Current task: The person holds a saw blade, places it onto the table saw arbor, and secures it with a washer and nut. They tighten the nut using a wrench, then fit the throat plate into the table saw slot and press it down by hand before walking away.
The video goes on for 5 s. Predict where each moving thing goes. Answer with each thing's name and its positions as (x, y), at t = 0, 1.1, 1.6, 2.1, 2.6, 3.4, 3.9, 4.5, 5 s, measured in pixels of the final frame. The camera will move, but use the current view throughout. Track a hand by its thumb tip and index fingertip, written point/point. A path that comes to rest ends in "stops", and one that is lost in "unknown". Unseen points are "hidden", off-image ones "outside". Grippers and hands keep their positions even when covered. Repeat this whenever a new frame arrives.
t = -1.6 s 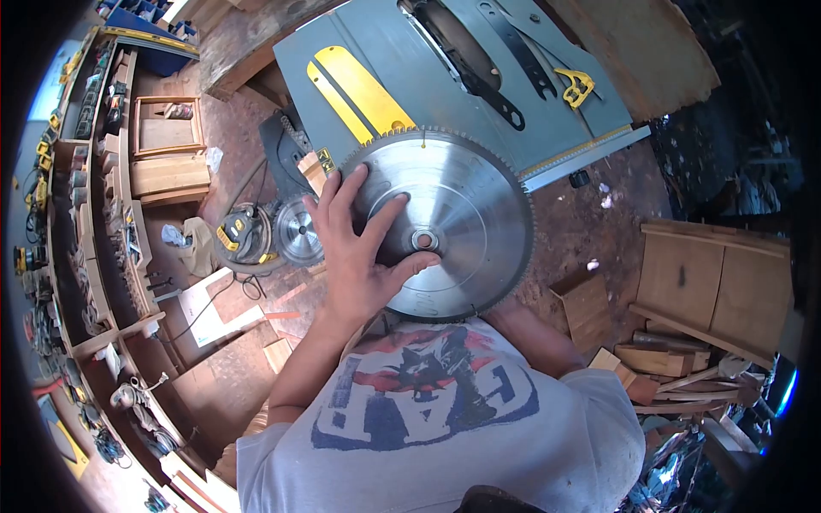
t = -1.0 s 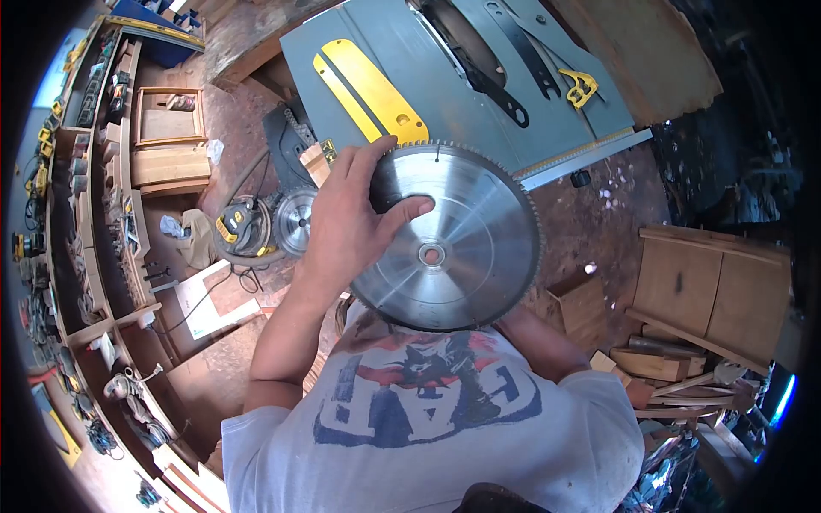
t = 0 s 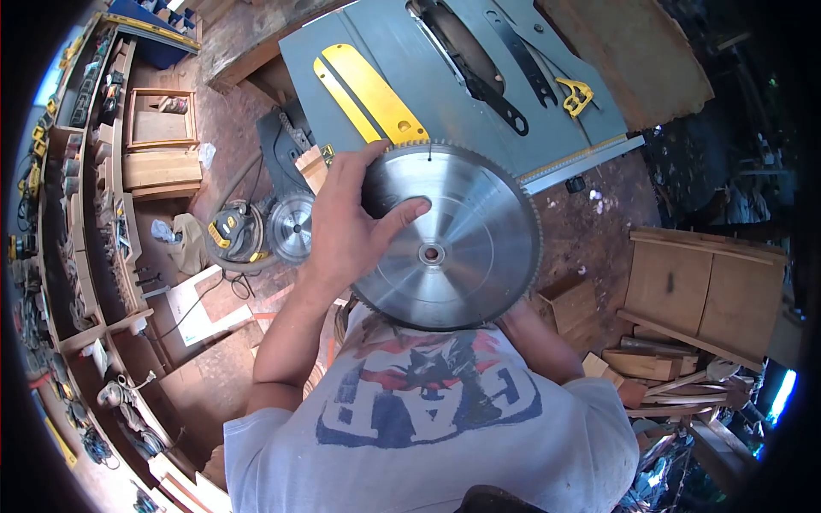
large silver circular saw blade: (434, 245) (556, 6) (503, 10) (482, 14) (462, 36) (453, 42) (455, 44) (465, 44) (468, 49)
left hand: (420, 205)/(379, 145) (371, 144)/(360, 130) (429, 153)/(410, 142) (404, 146)/(396, 137) (386, 160)/(379, 153) (381, 174)/(375, 161) (385, 162)/(377, 154) (468, 7)/(451, 29) (464, 16)/(460, 31)

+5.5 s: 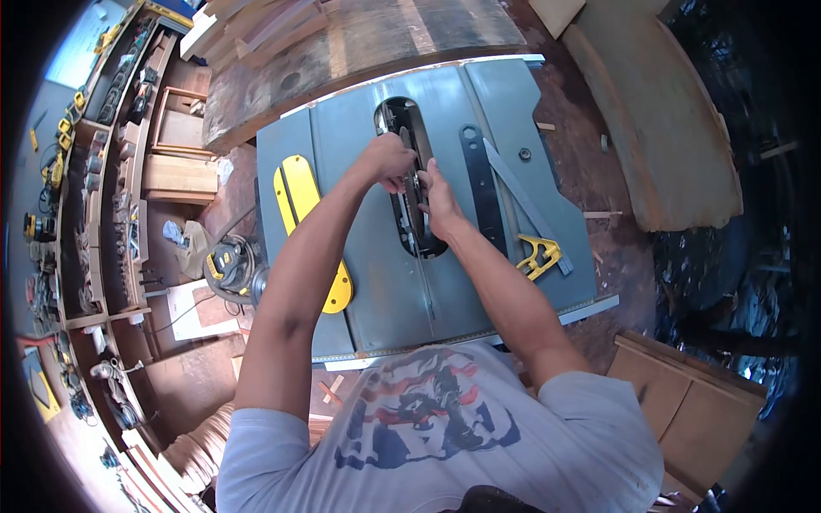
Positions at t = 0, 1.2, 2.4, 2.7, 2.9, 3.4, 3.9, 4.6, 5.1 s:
large silver circular saw blade: (413, 187) (407, 177) (402, 181) (404, 177) (404, 172) (403, 180) (402, 174) (405, 171) (400, 166)
left hand: (411, 154)/(401, 174) (398, 132)/(392, 162) (398, 147)/(393, 159) (406, 169)/(395, 184) (407, 175)/(398, 192) (406, 163)/(395, 179) (410, 192)/(401, 205) (415, 208)/(399, 198) (400, 173)/(388, 184)
right hand: (434, 158)/(420, 172) (421, 173)/(404, 187) (425, 171)/(407, 181) (426, 172)/(406, 180) (418, 177)/(409, 179) (411, 190)/(410, 177) (418, 177)/(407, 180) (423, 178)/(410, 179) (412, 195)/(410, 177)

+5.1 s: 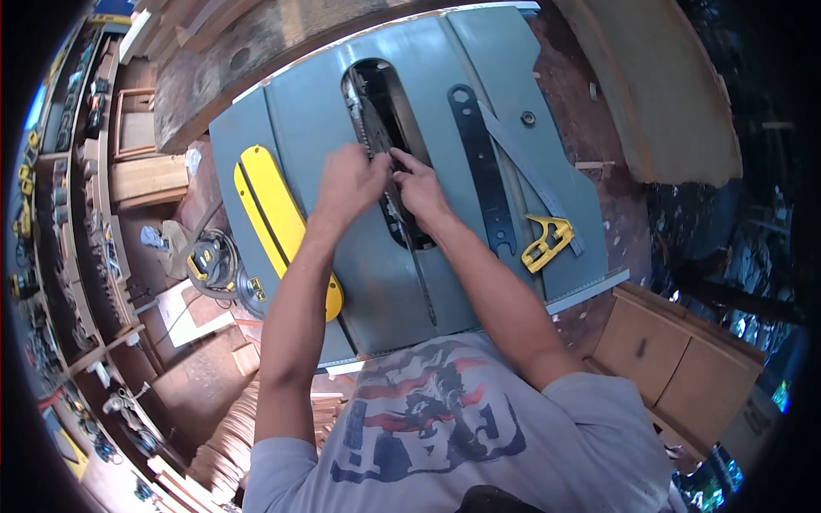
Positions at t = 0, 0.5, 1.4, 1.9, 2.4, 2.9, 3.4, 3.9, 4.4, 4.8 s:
large silver circular saw blade: (380, 144) (380, 157) (379, 148) (383, 157) (381, 157) (377, 142) (384, 178) (370, 180) (379, 179) (379, 180)
left hand: (381, 156)/(367, 169) (377, 137)/(367, 159) (390, 176)/(368, 168) (380, 141)/(373, 158) (373, 136)/(365, 148) (372, 139)/(357, 114) (396, 161)/(395, 150) (391, 163)/(392, 139) (388, 162)/(390, 141) (386, 160)/(395, 137)
right hand: (397, 174)/(393, 152) (401, 177)/(392, 153) (395, 165)/(406, 148) (398, 176)/(397, 168) (396, 169)/(395, 149) (395, 167)/(398, 145) (401, 182)/(400, 159) (386, 184)/(402, 155) (401, 182)/(410, 155) (401, 178)/(416, 152)

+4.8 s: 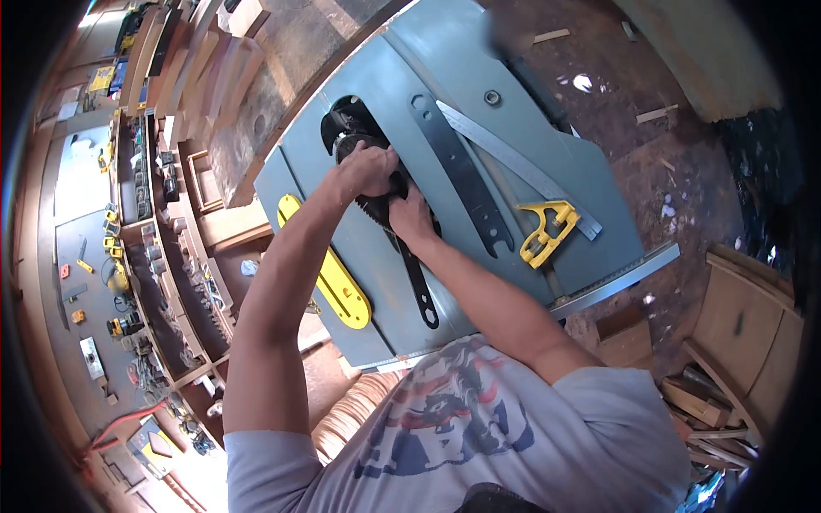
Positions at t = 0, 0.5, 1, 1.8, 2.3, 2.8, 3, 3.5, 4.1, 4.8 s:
large silver circular saw blade: (377, 203) (376, 204) (373, 201) (370, 199) (373, 194) (376, 194) (377, 194) (372, 175) (376, 181) (376, 187)
round metal arbor washer: hidden hidden hidden hidden hidden hidden hidden (296, 221) (315, 251) (362, 183)
left hand: (381, 183)/(387, 158) (381, 182)/(382, 164) (383, 182)/(385, 161) (390, 181)/(387, 165) (396, 182)/(385, 166) (385, 178)/(384, 165) (386, 176)/(385, 162) (276, 236)/(300, 204) (303, 268)/(320, 235) (346, 202)/(336, 186)
right hand: (394, 196)/(409, 166) (391, 194)/(406, 168) (389, 196)/(404, 169) (383, 199)/(403, 170) (378, 200)/(405, 168) (379, 196)/(400, 158) (381, 196)/(399, 159) (372, 188)/(386, 177) (386, 181)/(391, 172) (393, 183)/(391, 173)

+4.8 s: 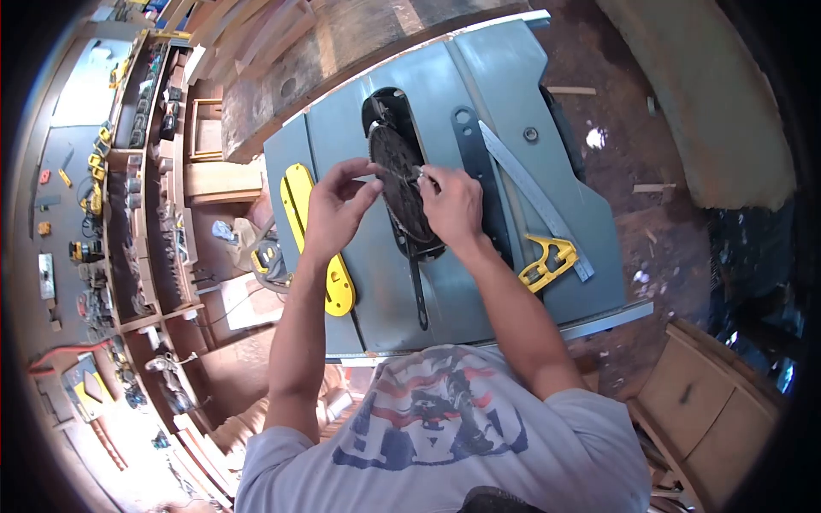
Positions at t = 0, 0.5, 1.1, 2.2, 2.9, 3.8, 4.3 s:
left hand: (378, 187)/(370, 168) (304, 296)/(306, 288) (293, 325)/(296, 318) (309, 337)/(310, 330) stops
right hand: (423, 182)/(424, 173) (404, 155)/(407, 149) (409, 167)/(415, 165) (417, 161)/(420, 167) (411, 166)/(419, 169) (409, 173)/(417, 178) (409, 173)/(416, 180)

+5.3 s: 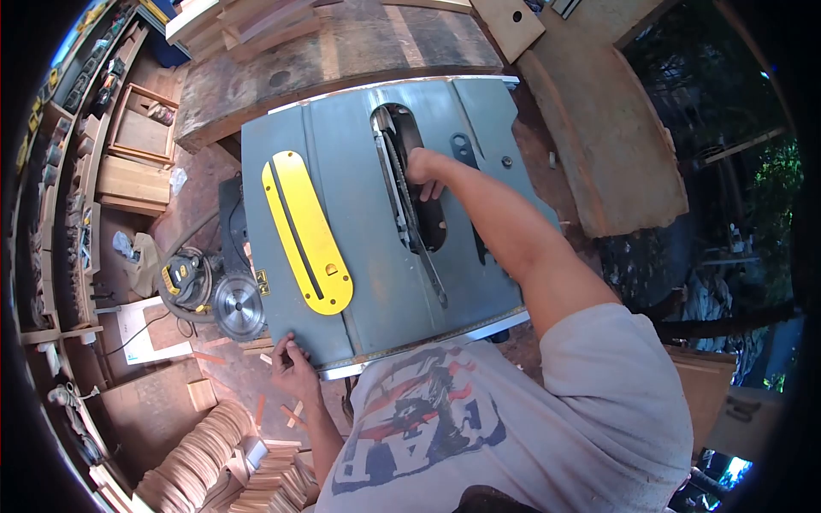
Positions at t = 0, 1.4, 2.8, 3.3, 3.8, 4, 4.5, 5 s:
left hand: (289, 343)/(290, 336) (290, 341)/(291, 335) (357, 211)/(344, 208) (408, 168)/(397, 185) (411, 161)/(399, 176) (410, 159)/(398, 173) (414, 163)/(403, 177) (410, 141)/(399, 159)
right hand: (412, 178)/(414, 183) (415, 173)/(414, 182) (417, 181)/(407, 181) (418, 172)/(397, 190) (425, 168)/(403, 182) (425, 168)/(402, 183) (419, 168)/(398, 184) (412, 169)/(395, 183)

